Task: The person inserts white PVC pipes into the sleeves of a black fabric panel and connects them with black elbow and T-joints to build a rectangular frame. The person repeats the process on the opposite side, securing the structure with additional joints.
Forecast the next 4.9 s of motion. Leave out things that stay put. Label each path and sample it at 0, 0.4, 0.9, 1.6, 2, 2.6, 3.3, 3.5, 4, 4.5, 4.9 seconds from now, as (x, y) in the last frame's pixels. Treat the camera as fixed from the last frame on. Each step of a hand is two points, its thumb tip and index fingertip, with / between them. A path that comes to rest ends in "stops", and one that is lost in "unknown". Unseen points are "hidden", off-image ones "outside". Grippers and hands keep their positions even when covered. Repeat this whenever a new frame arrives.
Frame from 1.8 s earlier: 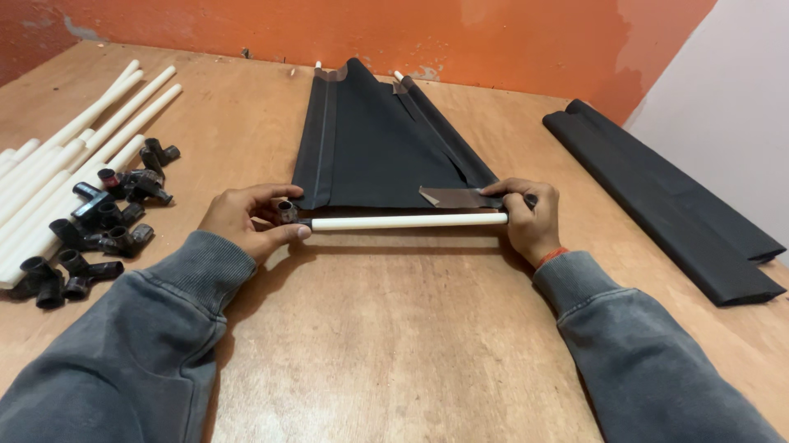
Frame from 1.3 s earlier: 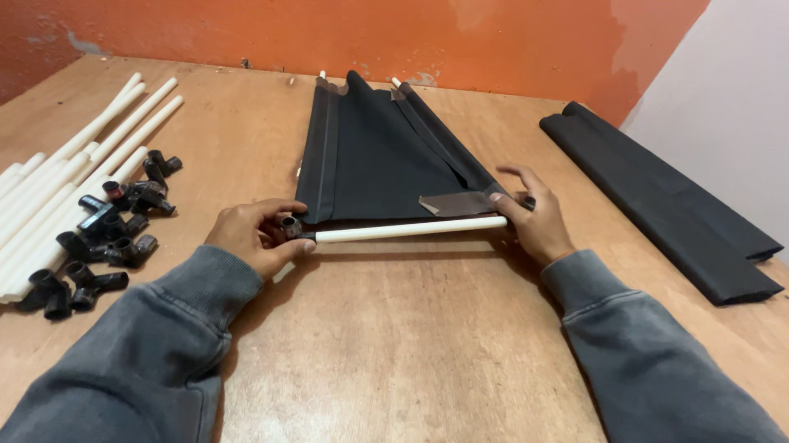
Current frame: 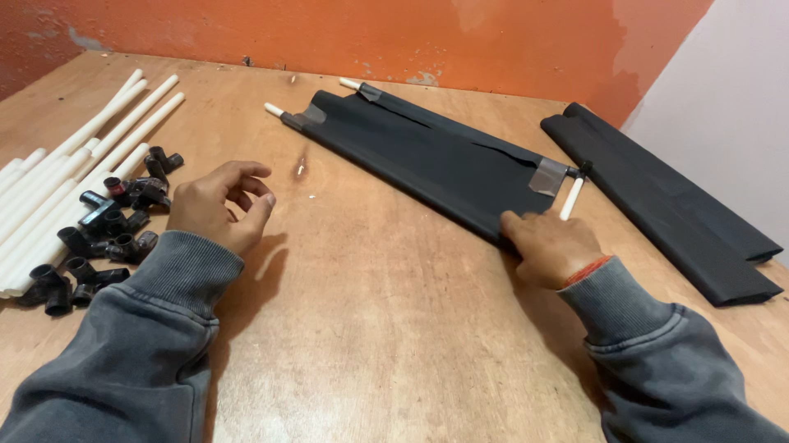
black fabric panel with pipe frame: (425, 160) (426, 158) (430, 164) (405, 175) (392, 176) (375, 169) (371, 155) (370, 154) (377, 155) stops
black three-way pipe joint: (131, 247) (131, 247) (131, 247) (131, 247) (131, 247) (131, 247) (131, 247) (131, 247) (164, 222) (194, 200) (389, 262)
left hand: (266, 197)/(266, 171) (255, 195)/(252, 162) (244, 199)/(233, 166) (304, 251)/(293, 245) (417, 315)/(391, 306) (262, 244)/(267, 208) (299, 238)/(291, 214) (307, 240)/(295, 218) (160, 245)/(143, 213) (214, 206)/(223, 171) (365, 267)/(383, 238)
right hand: (530, 260)/(518, 234) (467, 227)/(453, 202) (507, 230)/(500, 209) (468, 220)/(473, 211) (443, 230)/(444, 217) (407, 279)/(413, 235) (458, 242)/(460, 225) (468, 245)/(460, 218) (470, 242)/(465, 217) (463, 223)/(470, 200) (421, 273)/(410, 235)

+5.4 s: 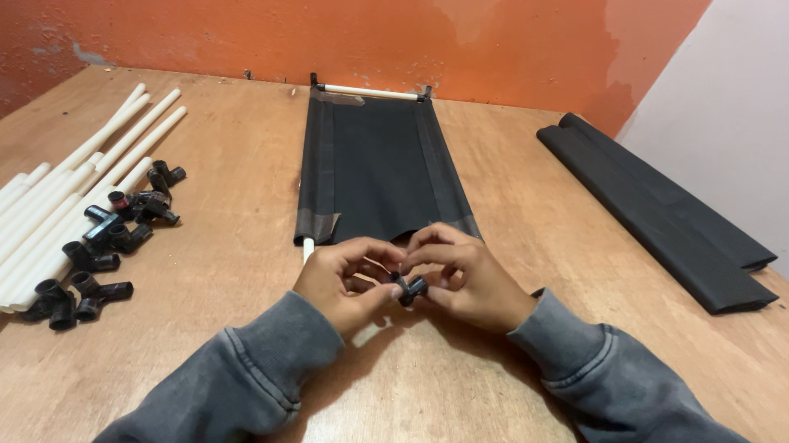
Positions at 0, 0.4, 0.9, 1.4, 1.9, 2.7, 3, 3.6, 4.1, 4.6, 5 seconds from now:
black three-way pipe joint: (409, 288) (409, 300) (486, 303) (493, 291) (494, 278) (504, 270) (500, 266) (496, 264) (495, 265) (502, 255) (504, 256)
left hand: (392, 294)/(400, 267) (417, 309)/(414, 285) (390, 281)/(386, 268) (389, 287)/(385, 278) (387, 288)/(382, 280) (484, 261)/(495, 246) (490, 260)/(496, 231) (483, 240)/(497, 239) (473, 242)/(478, 236) (464, 237)/(469, 233) (466, 231)/(473, 224)
right hand: (415, 288)/(401, 273) (407, 328)/(412, 298) (490, 311)/(495, 298) (501, 295)/(512, 286) (494, 287)/(479, 258) (513, 282)/(495, 264) (511, 275)/(500, 265) (504, 272)/(497, 258) (503, 275)/(485, 252) (482, 242)/(477, 240) (490, 249)/(478, 236)

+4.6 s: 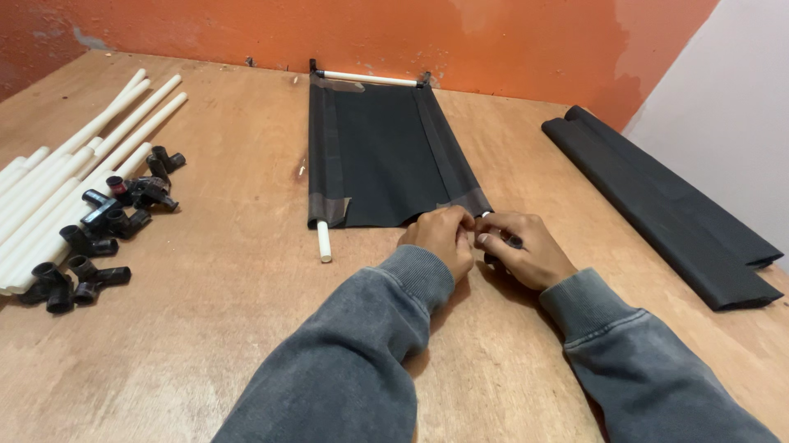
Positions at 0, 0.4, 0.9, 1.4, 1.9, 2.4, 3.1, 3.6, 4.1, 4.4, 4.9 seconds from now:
black three-way pipe joint: (502, 250) (504, 251) (498, 255) (489, 262) (489, 263) (485, 267) (489, 268) stops
black three-way pipe joint: (100, 207) (100, 207) (100, 207) (100, 207) hidden hidden (356, 250) (385, 277) (388, 271) (390, 276) (387, 287)
left hand: (464, 231)/(469, 227) (465, 225)/(473, 218) (413, 230)/(418, 223) (303, 286)/(296, 273) (199, 199)/(198, 194) (132, 235)/(127, 200) (340, 255)/(349, 235) (381, 271)/(380, 262) (375, 277)/(381, 262) (331, 243)/(331, 237) (325, 247)/(326, 245)
right hand: (481, 236)/(476, 234) (489, 243)/(477, 230) (476, 249)/(479, 246) (472, 259)/(476, 249) (478, 261)/(479, 239) (475, 256)/(476, 236) (410, 272)/(408, 246) (389, 293)/(378, 263) (388, 289)/(381, 261) (397, 289)/(388, 268) (386, 291)/(381, 281)

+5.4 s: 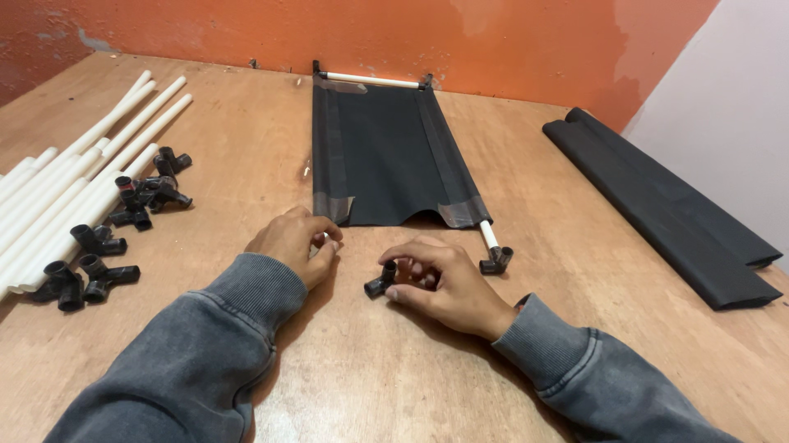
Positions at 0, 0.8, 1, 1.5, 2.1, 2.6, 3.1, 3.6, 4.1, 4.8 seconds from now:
black three-way pipe joint: (497, 261) (497, 261) (497, 261) (497, 261) (497, 261) (497, 261) (491, 260) (486, 259) (495, 233) (491, 237)
black three-way pipe joint: (382, 282) (390, 287) (388, 289) (362, 263) (370, 262) (362, 267) (360, 269) (317, 241) (307, 225) (316, 238)
left hand: (335, 245)/(334, 243) (333, 246)/(342, 243) (341, 258)/(347, 245) (345, 240)/(360, 232) (349, 243)/(362, 234) (343, 263)/(360, 242) (369, 285)/(353, 249) (331, 248)/(326, 226) (331, 213)/(316, 224) (350, 237)/(327, 234)
right hand: (393, 292)/(384, 265) (389, 305)/(377, 280) (389, 304)/(372, 285) (361, 280)/(346, 258) (370, 275)/(357, 249) (361, 283)/(353, 248) (460, 215)/(457, 190) (491, 273)/(475, 236) (472, 227)/(474, 229) (471, 227)/(472, 223)

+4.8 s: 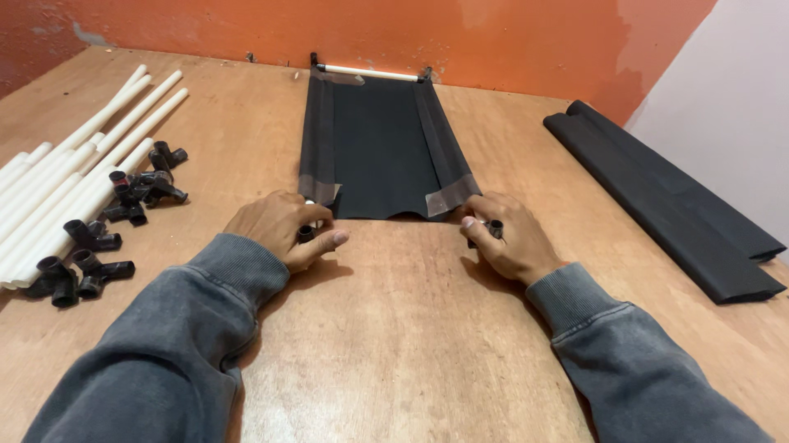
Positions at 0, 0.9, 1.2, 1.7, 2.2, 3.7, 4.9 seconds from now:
black three-way pipe joint: (487, 233) (491, 236) (488, 236) (474, 251) stops
black three-way pipe joint: (309, 234) (301, 231) (303, 230) (307, 252) (307, 252) (307, 252) (319, 253)
left hand: (344, 233)/(321, 230) (326, 221)/(308, 231) (331, 223)/(313, 223) (222, 211)/(200, 194) (78, 256)/(64, 236) (301, 284)/(317, 273) (314, 274)/(320, 265)
right hand: (467, 223)/(469, 219) (476, 231)/(472, 224) (467, 229)/(472, 225) (455, 257)/(460, 218) (458, 235)/(464, 214) (476, 276)/(467, 259) (475, 275)/(467, 260)

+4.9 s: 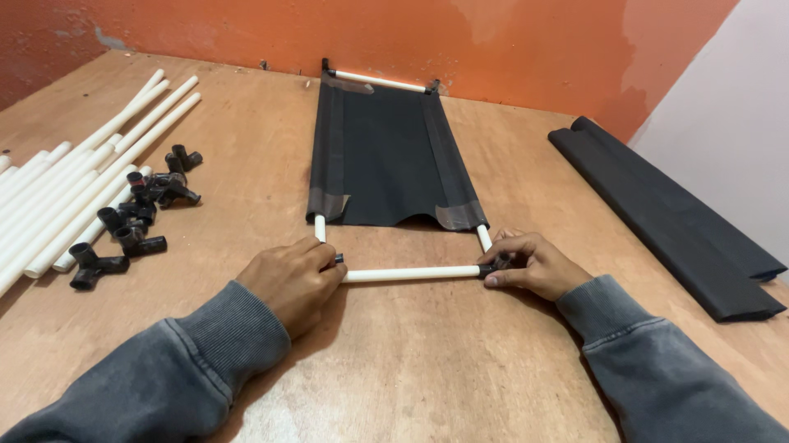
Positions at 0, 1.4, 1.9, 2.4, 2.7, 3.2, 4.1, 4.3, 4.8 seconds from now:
black three-way pipe joint: (493, 266) (499, 254) (492, 262) (494, 265) (496, 269) (502, 268) hidden hidden (525, 248)
black three-way pipe joint: (337, 260) (320, 260) (320, 260) (320, 260) (320, 260) (320, 260) (318, 266) (313, 272) (306, 266)
short white PVC pipe: (401, 273) (378, 262) (372, 271) (373, 274) (373, 281) (381, 277) (373, 278) (382, 281) (396, 270)
left hand: (329, 279)/(335, 271) (431, 265)/(430, 261) (432, 268)/(418, 278) (437, 285)/(424, 277) (444, 273)/(430, 289) (454, 289)/(436, 280) (292, 291)/(338, 258) (308, 296)/(333, 275) (321, 293)/(329, 269)
right hand: (485, 286)/(477, 270) (485, 267)/(481, 259) (474, 281)/(472, 268) (484, 286)/(478, 270) (485, 292)/(477, 273) (487, 288)/(486, 273) (421, 286)/(412, 270) (424, 289)/(441, 277) (438, 278)/(452, 265)

